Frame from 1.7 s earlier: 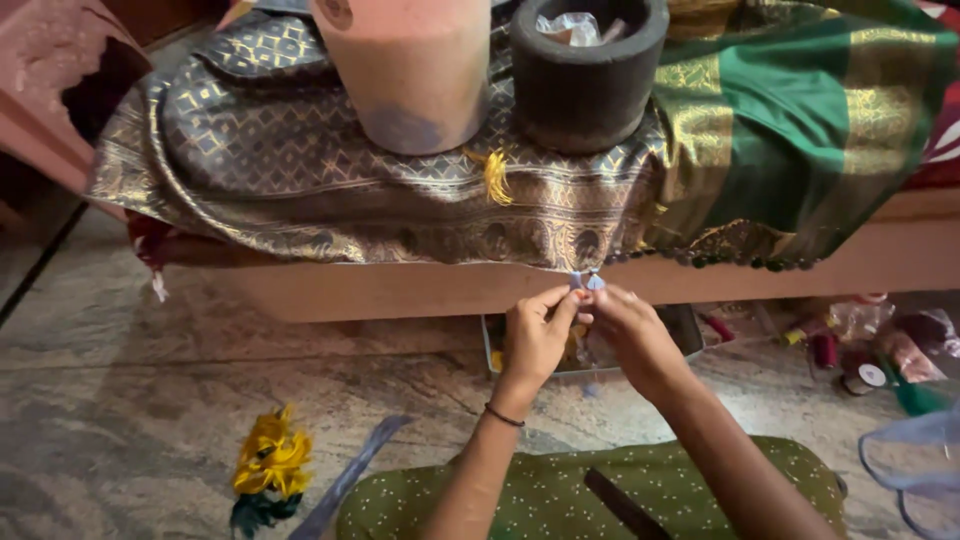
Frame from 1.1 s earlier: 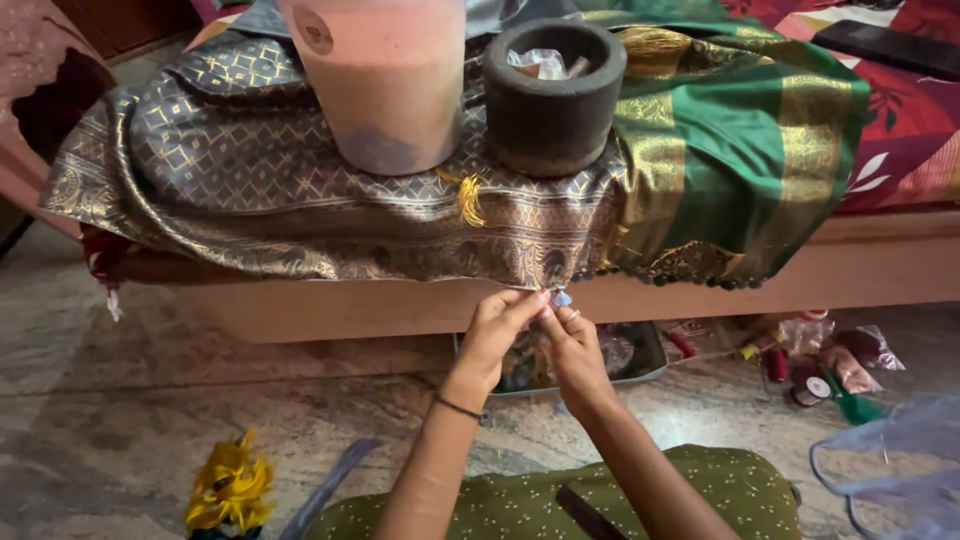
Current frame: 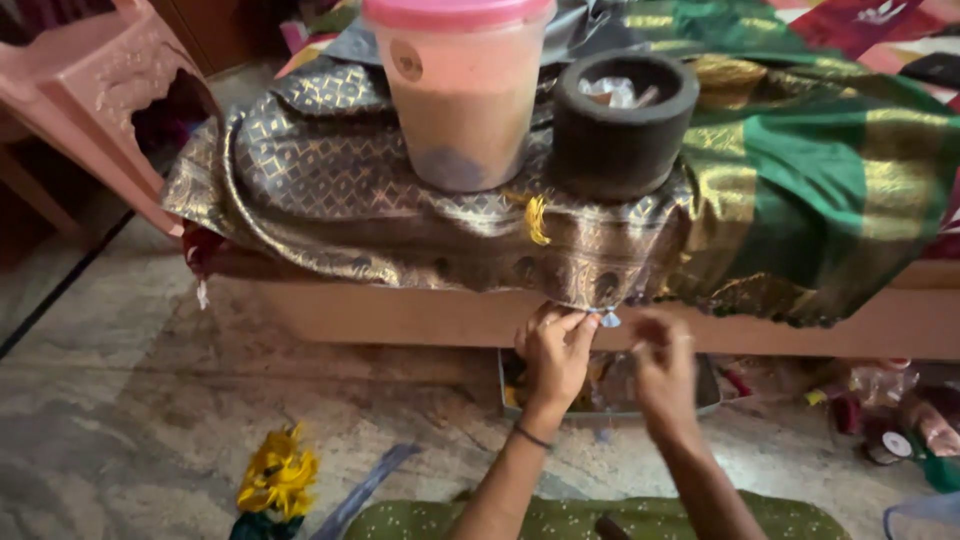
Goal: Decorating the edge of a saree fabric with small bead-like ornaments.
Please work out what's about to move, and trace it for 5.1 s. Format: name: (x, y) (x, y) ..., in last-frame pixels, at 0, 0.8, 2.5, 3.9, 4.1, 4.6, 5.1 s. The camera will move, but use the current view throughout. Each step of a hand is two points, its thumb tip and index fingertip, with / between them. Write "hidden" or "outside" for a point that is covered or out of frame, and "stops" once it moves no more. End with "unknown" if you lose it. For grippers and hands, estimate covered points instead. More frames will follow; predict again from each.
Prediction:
right hand: (634, 342)/(636, 316) (607, 262)/(600, 256) unknown

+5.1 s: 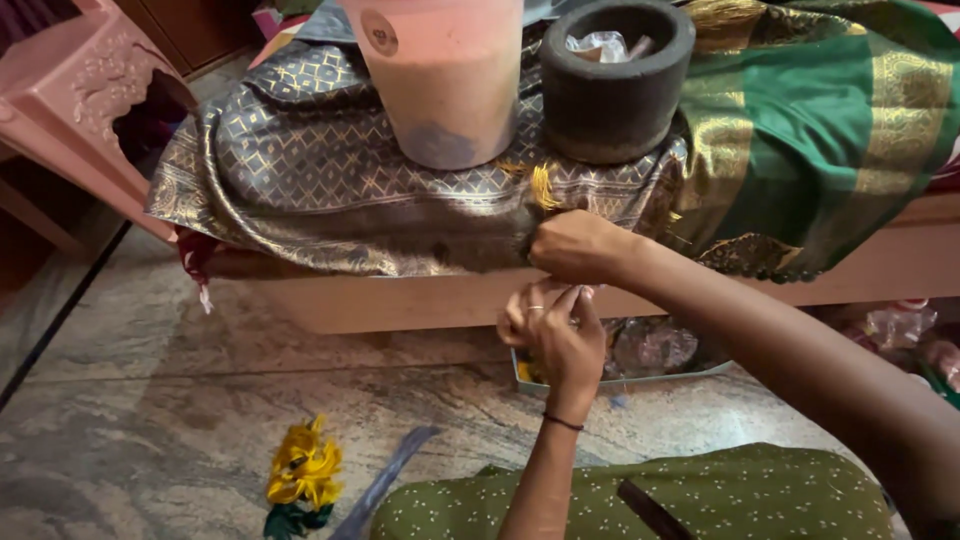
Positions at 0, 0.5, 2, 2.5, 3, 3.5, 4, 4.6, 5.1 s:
grey and green saree with gold border: (607, 191) (610, 207) (607, 206) (616, 200) (610, 212) (611, 215) (606, 224) (608, 227) (610, 219)
left hand: (589, 290)/(588, 289) (586, 296)/(595, 300) (585, 301)/(594, 305) (590, 302)/(583, 298) (593, 304)/(603, 310) (599, 311)/(596, 315) (601, 316)/(606, 324) (602, 321)/(595, 328) (608, 314)/(603, 318)
right hand: (559, 263)/(566, 261) (602, 300)/(595, 290) (606, 308)/(602, 301) (567, 285)/(575, 281) (611, 311)/(601, 295) (625, 325)/(613, 313) (674, 318)/(678, 272) (630, 310)/(626, 302) (622, 308)/(612, 304)

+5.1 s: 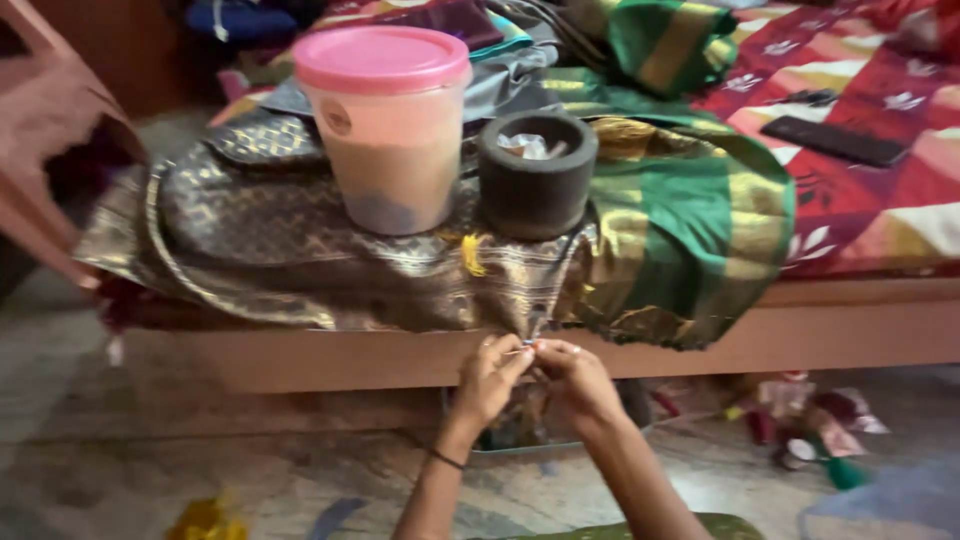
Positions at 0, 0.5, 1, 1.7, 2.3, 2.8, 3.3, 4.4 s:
grey and green saree with gold border: (535, 270) (533, 271) (534, 268) (538, 263) (528, 263) (523, 255) (533, 255) (533, 249)
left hand: (532, 353)/(528, 357) (530, 355)/(535, 344) (527, 337)/(521, 340) (532, 343)/(525, 342) (513, 332)/(506, 336) (518, 330)/(515, 334) (533, 333)/(529, 327) (531, 323)/(530, 322)
right hand: (546, 350)/(538, 347) (538, 346)/(533, 345) (538, 358)/(538, 358) (541, 346)/(538, 335) (545, 342)/(542, 340) (536, 353)/(539, 353) (552, 330)/(548, 312) (548, 330)/(546, 326)

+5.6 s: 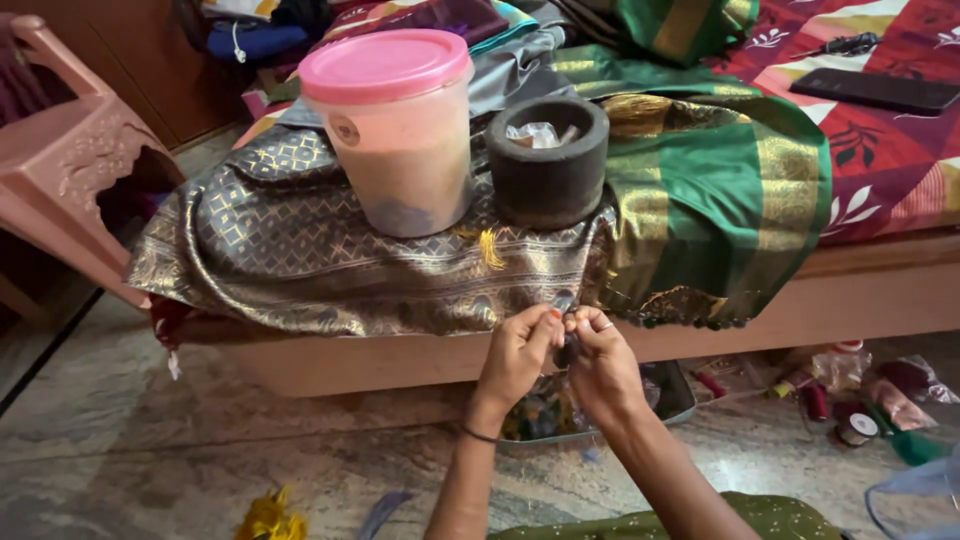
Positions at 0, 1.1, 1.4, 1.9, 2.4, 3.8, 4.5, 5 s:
grey and green saree with gold border: (550, 255) (535, 245) (531, 249) stops
large black-handled scissors: hidden hidden hidden (658, 419) (657, 419) (688, 388) (639, 356) (639, 360)
blue-grey thread bunch with needle: (564, 349) (542, 338) hidden hidden hidden (540, 356) stops
left hand: (549, 314)/(555, 335) (522, 334)/(524, 336) (517, 327)/(523, 327) (518, 334)/(521, 335) (511, 332)/(515, 334) (536, 331)/(549, 341) (526, 349)/(543, 351) (529, 348)/(545, 353)
right hand: (582, 315)/(578, 318) outside outside (690, 485)/(708, 486) (695, 458)/(709, 473) (718, 439)/(735, 426) (666, 415)/(696, 380) (662, 416)/(693, 388)

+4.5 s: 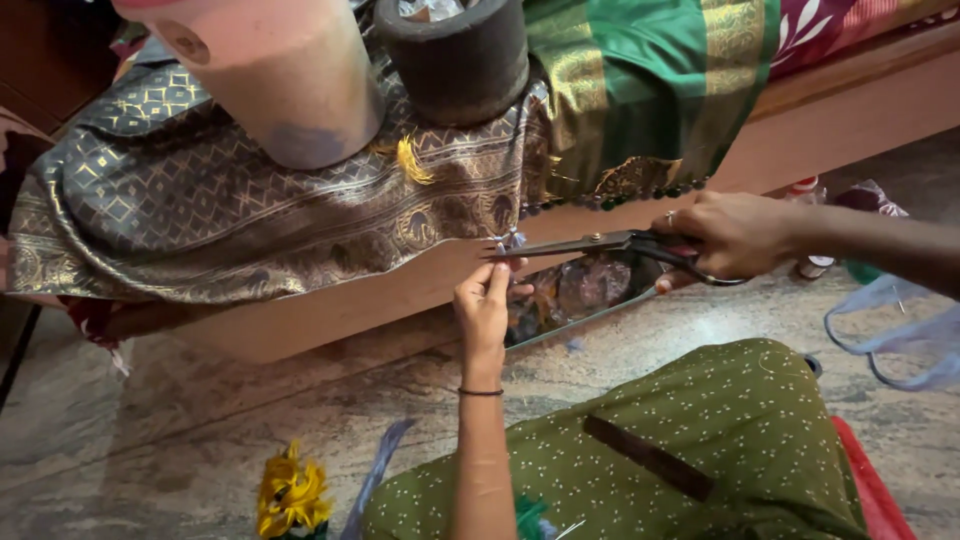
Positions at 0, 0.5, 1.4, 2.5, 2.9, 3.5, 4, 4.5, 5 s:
grey and green saree with gold border: (480, 158) (485, 157) (487, 157) (452, 163) (452, 163) (478, 162) (470, 163) (475, 167) (483, 157)
large black-handled scissors: (622, 241) (621, 245) (633, 245) (726, 469) stops
blue-grey thread bunch with needle: (510, 264) (514, 269) hidden (509, 321) (560, 490) stops
left hand: (502, 262)/(520, 261) (506, 261)/(523, 263) (511, 262)/(522, 263) (493, 297)/(505, 295) (485, 301)/(482, 305) (493, 266)/(501, 259) (483, 258)/(485, 256) (494, 254)/(493, 252) (507, 249)/(507, 250)
right hand: (657, 295)/(682, 254) (654, 298)/(681, 263) (676, 298)/(686, 267) (530, 357)/(534, 370) (588, 537)/(601, 532) (568, 264)/(554, 256) (579, 200)/(563, 205) (666, 176)/(661, 181) (538, 234)/(528, 242)

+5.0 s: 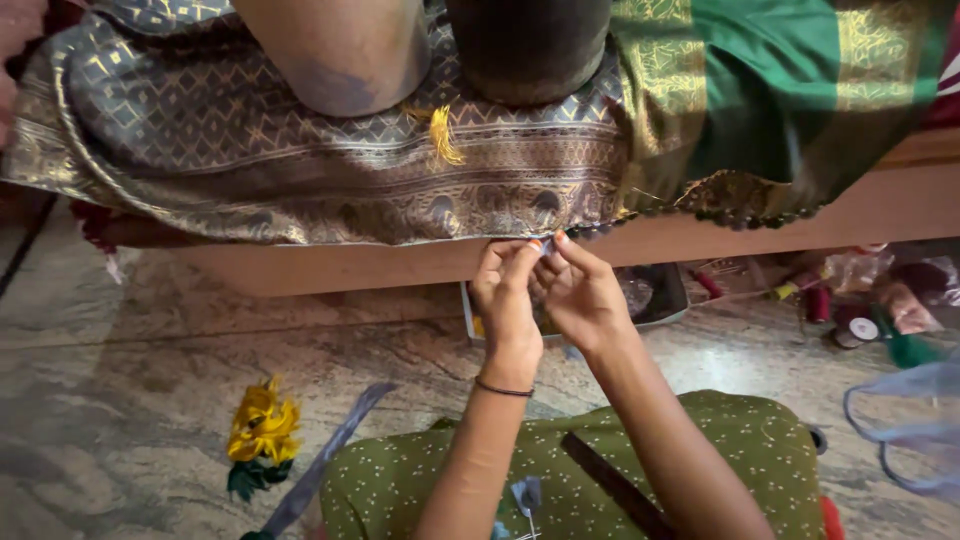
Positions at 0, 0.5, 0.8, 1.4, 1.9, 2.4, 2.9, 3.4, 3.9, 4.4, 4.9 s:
grey and green saree with gold border: (528, 141) (528, 143) (532, 144) (525, 137) (527, 141) (535, 145) (536, 139) (524, 152) (535, 144) (546, 135) (559, 125)
green thread bunch: (488, 509) (488, 509) (488, 509) (488, 509) (488, 509) (488, 509) (488, 509) (488, 509) (488, 509) (430, 498) outside
left hand: (531, 247)/(530, 249) (528, 249)/(530, 241) (507, 245)/(519, 237) (525, 223)/(534, 233) (576, 235)/(579, 239) (554, 223)/(583, 220) (598, 244)/(602, 248) (491, 256)/(552, 238) (318, 379)/(358, 328) (304, 460)/(317, 428) (507, 267)/(506, 250)
right hand: (568, 239)/(556, 244) (604, 255)/(617, 243) (755, 219)/(735, 218) (923, 158)/(909, 140) (916, 155)/(907, 142) (932, 160)/(925, 139) (932, 164)/(926, 151) (941, 159)/(932, 160) (634, 426)/(623, 416) outside (509, 516)/(489, 501)

